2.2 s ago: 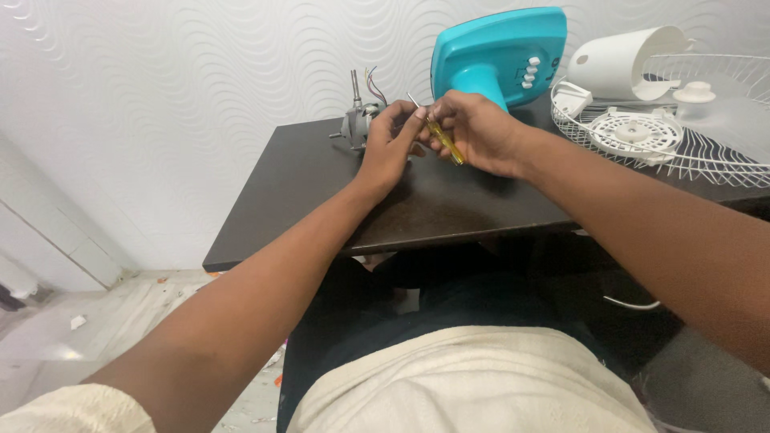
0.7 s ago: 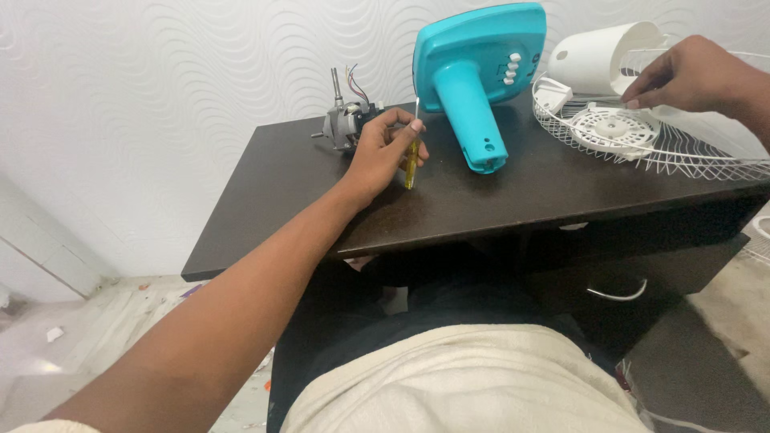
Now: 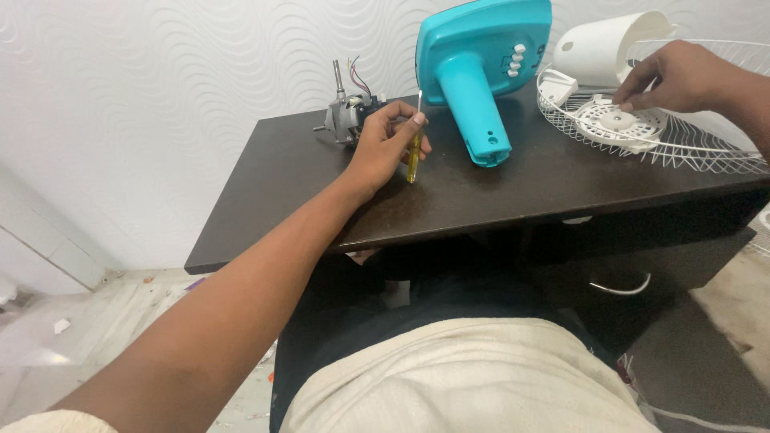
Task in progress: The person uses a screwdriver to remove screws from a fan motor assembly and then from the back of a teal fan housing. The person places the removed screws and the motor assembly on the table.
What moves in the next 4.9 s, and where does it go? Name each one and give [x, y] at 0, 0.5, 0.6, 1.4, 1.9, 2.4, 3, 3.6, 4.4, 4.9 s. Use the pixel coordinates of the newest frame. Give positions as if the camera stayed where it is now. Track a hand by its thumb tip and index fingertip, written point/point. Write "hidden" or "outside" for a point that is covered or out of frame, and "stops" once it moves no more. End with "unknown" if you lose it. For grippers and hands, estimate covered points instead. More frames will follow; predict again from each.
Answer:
yellow-handled screwdriver: [415, 143] [414, 144] [415, 143] [417, 111] [404, 127] [404, 131] [408, 130] [392, 125] [388, 112] [390, 104]
left hand: [422, 117]/[424, 124] [421, 116]/[425, 123] [422, 117]/[424, 125] [398, 82]/[400, 96] [375, 150]/[357, 87] [361, 155]/[351, 98] [361, 139]/[349, 103] stops
right hand: [628, 108]/[626, 97] [624, 106]/[625, 98] [625, 107]/[627, 97] [475, 89]/[475, 78] [399, 130]/[400, 120] [400, 132]/[399, 127] [403, 129]/[401, 126] [392, 125]/[385, 118] [379, 106]/[393, 106] [377, 102]/[390, 101]

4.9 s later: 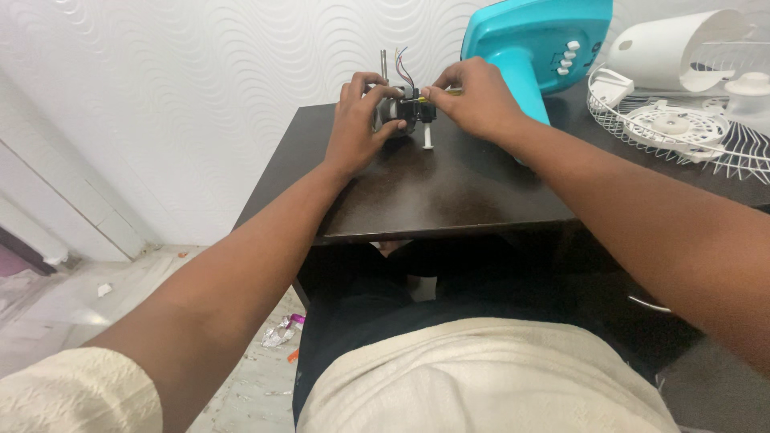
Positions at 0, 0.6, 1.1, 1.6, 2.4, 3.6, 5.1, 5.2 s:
yellow-handled screwdriver: [438, 95] [436, 92] hidden hidden [427, 114] [436, 119] stops
right hand: [425, 93]/[437, 93] [424, 91]/[437, 89] [418, 94]/[439, 97] [415, 104]/[436, 104] [416, 117]/[422, 111] [424, 118]/[437, 115] stops

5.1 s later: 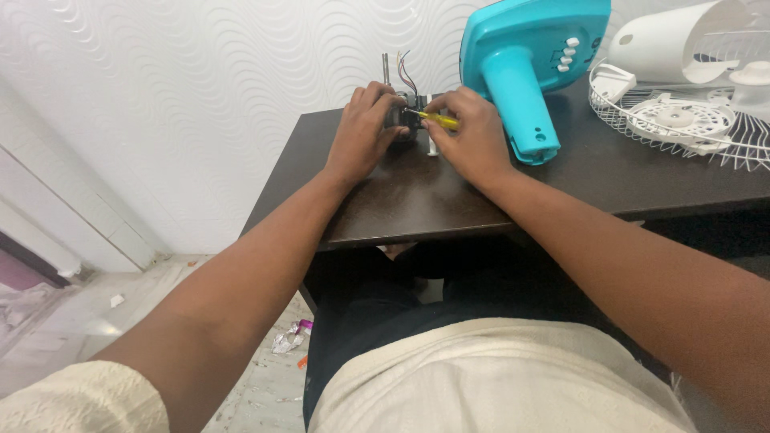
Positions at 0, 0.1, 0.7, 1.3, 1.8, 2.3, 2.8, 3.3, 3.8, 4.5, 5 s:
yellow-handled screwdriver: [434, 118] [433, 120] [438, 119] [431, 120] [434, 122] [434, 120] [435, 118] [439, 121] [440, 120] [451, 100] [439, 125]
black gearbox with white knob: [419, 114] [419, 114] [419, 114] [419, 114] [419, 114] [419, 114] [419, 114] [419, 114] [419, 114] [425, 129] [428, 138]
left hand: [405, 134]/[403, 104] [404, 135]/[402, 105] [403, 135]/[402, 105] [402, 137]/[400, 107] [404, 136]/[402, 107] [404, 135]/[402, 105] [403, 134]/[402, 105] [404, 138]/[401, 109] [406, 132]/[406, 103] [418, 139]/[410, 112] [416, 139]/[412, 117]
right hand: [424, 120]/[433, 112] [426, 122]/[433, 112] [426, 116]/[435, 116] [421, 120]/[426, 113] [425, 126]/[427, 115] [426, 121]/[430, 112] [425, 118]/[429, 112] [423, 114]/[434, 111] [432, 122]/[435, 112] [428, 111]/[442, 111] [415, 136]/[438, 113]

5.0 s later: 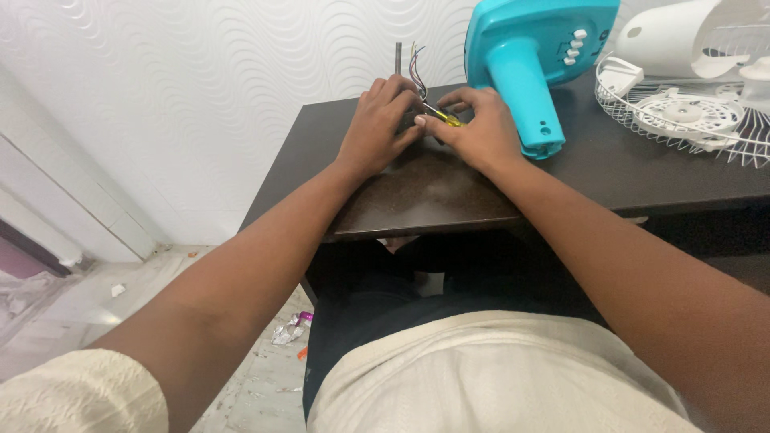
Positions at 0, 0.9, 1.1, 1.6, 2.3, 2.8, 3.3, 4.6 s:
yellow-handled screwdriver: [445, 117] [466, 119] [468, 118] [444, 94] [454, 94] [455, 122] [453, 144] [450, 138]
black gearbox with white knob: [434, 130] [441, 133] [441, 134] [443, 137] [446, 132] stops
left hand: [422, 130]/[418, 108] [422, 129]/[424, 117] [424, 130]/[424, 118] [426, 129]/[422, 116] [397, 102]/[393, 84] [399, 111]/[389, 85] [339, 116]/[348, 109] [382, 152]/[375, 143]
right hand: [421, 127]/[444, 104] [460, 128]/[464, 117] [461, 123]/[463, 114] [438, 111]/[440, 113] [454, 124]/[459, 108] [463, 140]/[468, 125] [452, 152]/[459, 142] [441, 143]/[457, 146]

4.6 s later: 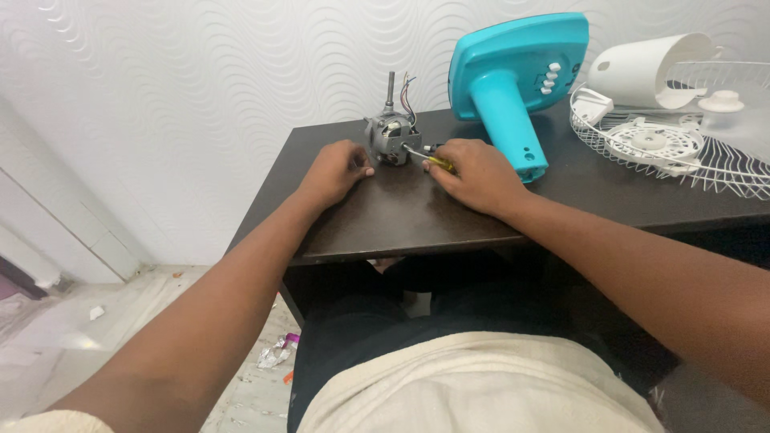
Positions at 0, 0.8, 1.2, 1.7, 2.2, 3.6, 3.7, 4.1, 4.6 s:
yellow-handled screwdriver: [436, 161] [438, 159] [448, 155] [458, 149] [565, 89] [702, 71] [689, 57] [474, 117] [414, 146]
left hand: [371, 173]/[364, 164] [367, 174]/[360, 169] [390, 160]/[386, 154] [438, 144]/[427, 101] [444, 147]/[440, 113] [455, 159]/[459, 128] [450, 149]/[455, 117] [374, 87]/[369, 80] [362, 102]/[372, 126]
right hand: [427, 166]/[443, 168] [428, 164]/[443, 169] [431, 159]/[437, 153] [442, 155]/[438, 135] [528, 94]/[528, 87] [678, 112]/[678, 102] [656, 95]/[656, 89] [456, 139]/[452, 129] [407, 152]/[417, 148]

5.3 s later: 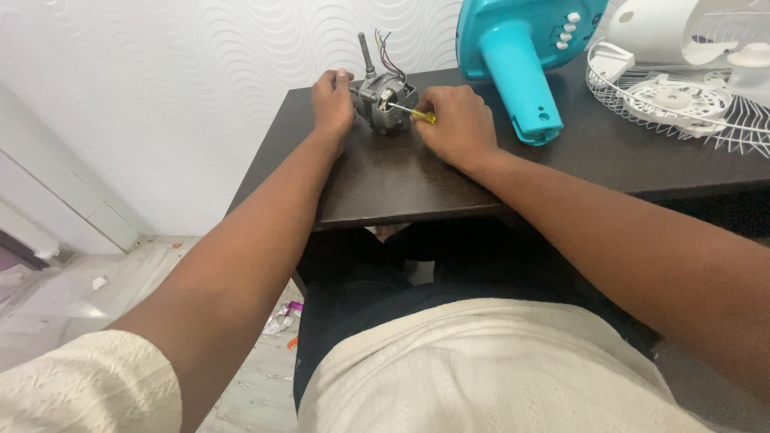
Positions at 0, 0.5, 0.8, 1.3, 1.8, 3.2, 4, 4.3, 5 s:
yellow-handled screwdriver: [417, 113] [420, 110] [421, 111] [448, 88] [450, 86] [447, 104] [444, 117] [446, 117] [449, 110]
grey metal fan motor: [384, 102] [390, 101] [392, 101] [390, 95] [347, 56] [361, 68] [390, 93] stops
left hand: [342, 71]/[351, 81] [354, 68]/[352, 75] [378, 68]/[370, 72] [396, 84]/[379, 81] [308, 48]/[342, 62] [341, 53]/[352, 76] [383, 79]/[365, 83] [384, 76]/[365, 81] [382, 79]/[361, 72]
right hand: [415, 119]/[422, 114] [412, 113]/[424, 116] [411, 114]/[427, 118] [435, 79]/[448, 92] [436, 77]/[447, 88] [453, 118]/[451, 82] [455, 125]/[454, 107] [455, 126]/[455, 105] [454, 120]/[459, 95]

